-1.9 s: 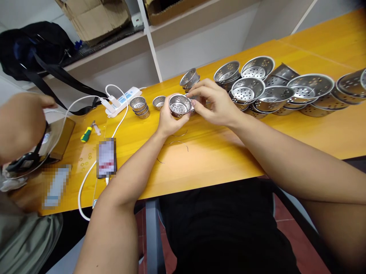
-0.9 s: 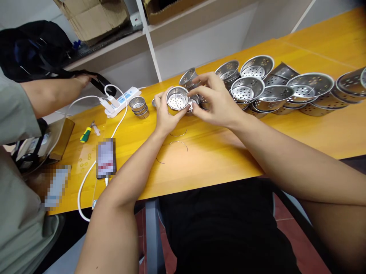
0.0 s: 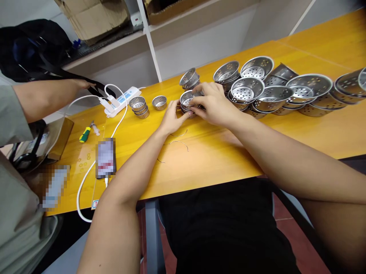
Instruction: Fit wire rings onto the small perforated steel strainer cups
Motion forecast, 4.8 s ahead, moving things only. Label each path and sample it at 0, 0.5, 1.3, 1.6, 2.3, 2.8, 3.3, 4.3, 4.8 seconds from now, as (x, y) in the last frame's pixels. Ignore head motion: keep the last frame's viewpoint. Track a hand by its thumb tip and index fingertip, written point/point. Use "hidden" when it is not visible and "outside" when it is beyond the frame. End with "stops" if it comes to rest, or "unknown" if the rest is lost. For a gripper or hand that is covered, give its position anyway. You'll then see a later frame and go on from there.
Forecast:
small perforated steel strainer cup: (160, 103) (161, 102) (167, 101) (167, 99) (164, 95) (178, 101) (186, 101) (183, 103) (178, 101)
thin curved steel wire: (180, 135) (180, 135) (186, 139) (186, 132) (186, 101) (187, 91) (192, 92) (188, 101) (183, 103)
left hand: (191, 113)/(185, 102) (172, 109)/(164, 95) (175, 105)/(156, 88) (178, 103)/(157, 86) (178, 102)/(155, 86) (189, 109)/(171, 88) (196, 117)/(179, 88) (193, 112)/(181, 93) (188, 110)/(177, 92)
right hand: (189, 108)/(185, 107) (186, 116)/(178, 114) (199, 143)/(194, 146) (195, 138)/(195, 139) (183, 105)/(188, 104) (188, 98)/(187, 96) (187, 100)/(187, 96) (184, 110)/(192, 104) (177, 111)/(187, 106)

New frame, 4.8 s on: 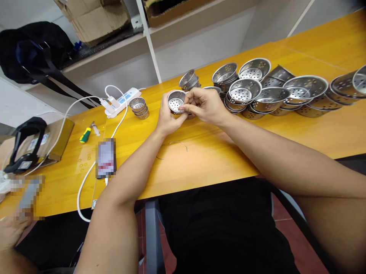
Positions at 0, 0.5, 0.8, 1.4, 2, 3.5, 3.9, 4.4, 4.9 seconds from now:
small perforated steel strainer cup: (177, 102) (172, 101) (170, 101) (172, 100) (163, 97) (178, 99) stops
small perforated steel strainer cup: (138, 104) (138, 104) (138, 104) (138, 104) (138, 104) (136, 98) (172, 108) (168, 103) (167, 102)
thin curved steel wire: (182, 143) (182, 143) (182, 143) (182, 143) (182, 143) (182, 143) (182, 141) (185, 145) (176, 124)
left hand: (187, 110)/(177, 93) (182, 107)/(170, 89) (181, 107)/(167, 89) (182, 110)/(169, 89) (174, 103)/(156, 91) (144, 95)/(128, 93) (181, 112)/(170, 101) (179, 109)/(163, 95) (179, 108)/(162, 89)
right hand: (176, 111)/(186, 106) (177, 109)/(178, 98) (176, 113)/(175, 93) (177, 112)/(173, 102) (184, 106)/(179, 91) (180, 123)/(178, 124) (189, 142)/(189, 144) (191, 145)/(191, 145) (180, 128)/(180, 126)

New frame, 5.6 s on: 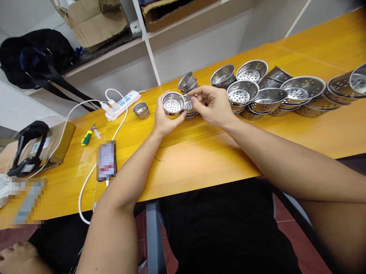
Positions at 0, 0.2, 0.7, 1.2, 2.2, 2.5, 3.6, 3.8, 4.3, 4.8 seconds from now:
small perforated steel strainer cup: (173, 104) (175, 105) (179, 107) (180, 107) (178, 109) (178, 108) (175, 106) stops
thin curved steel wire: (185, 94) (187, 93) (187, 97) (187, 98) (185, 107) (184, 109) (184, 102) (183, 102) (184, 102) (181, 107)
left hand: (183, 113)/(169, 93) (184, 114)/(171, 93) (192, 118)/(177, 95) (193, 120)/(179, 96) (187, 119)/(181, 98) (189, 119)/(182, 98) (185, 115)/(175, 95) stops
right hand: (184, 100)/(186, 98) (185, 97)/(187, 96) (184, 100)/(183, 100) (185, 102)/(185, 103) (184, 118)/(188, 110) (180, 119)/(188, 111) (181, 112)/(175, 98) (182, 112)/(176, 100) (182, 112)/(176, 98) (179, 116)/(174, 108)

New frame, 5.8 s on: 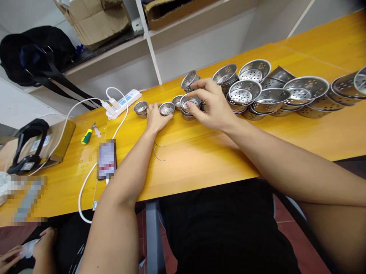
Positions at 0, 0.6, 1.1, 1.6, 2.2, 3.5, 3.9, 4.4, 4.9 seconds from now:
small perforated steel strainer cup: (141, 108) (143, 107) (148, 104) (149, 105) (165, 103) (169, 103) (170, 107) stops
thin curved steel wire: (158, 145) (158, 145) (156, 143) (171, 139) (184, 136) (189, 137) (187, 138) stops
left hand: (171, 116)/(162, 105) (152, 110)/(135, 98) (156, 108)/(142, 99) (158, 107)/(145, 101) (176, 109)/(158, 92) (180, 112)/(164, 93) (182, 113)/(167, 96) stops
right hand: (186, 106)/(180, 97) (186, 108)/(178, 103) (170, 160)/(160, 151) (175, 146)/(175, 150) (189, 136)/(186, 139) (199, 140)/(198, 142) (196, 143)/(193, 143) (198, 143)/(196, 146) (196, 142)/(196, 146)

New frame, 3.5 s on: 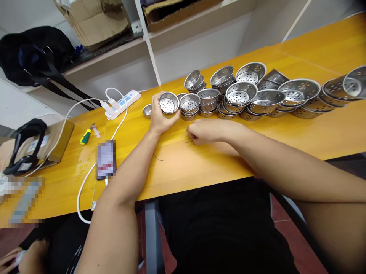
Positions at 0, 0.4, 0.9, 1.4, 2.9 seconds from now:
thin curved steel wire: (188, 137) (186, 138) (186, 141) (185, 140) (185, 120)
right hand: (198, 140)/(197, 142) (195, 142)/(192, 143) (197, 143)/(195, 146) (195, 142)/(195, 146) (178, 122)/(182, 120)

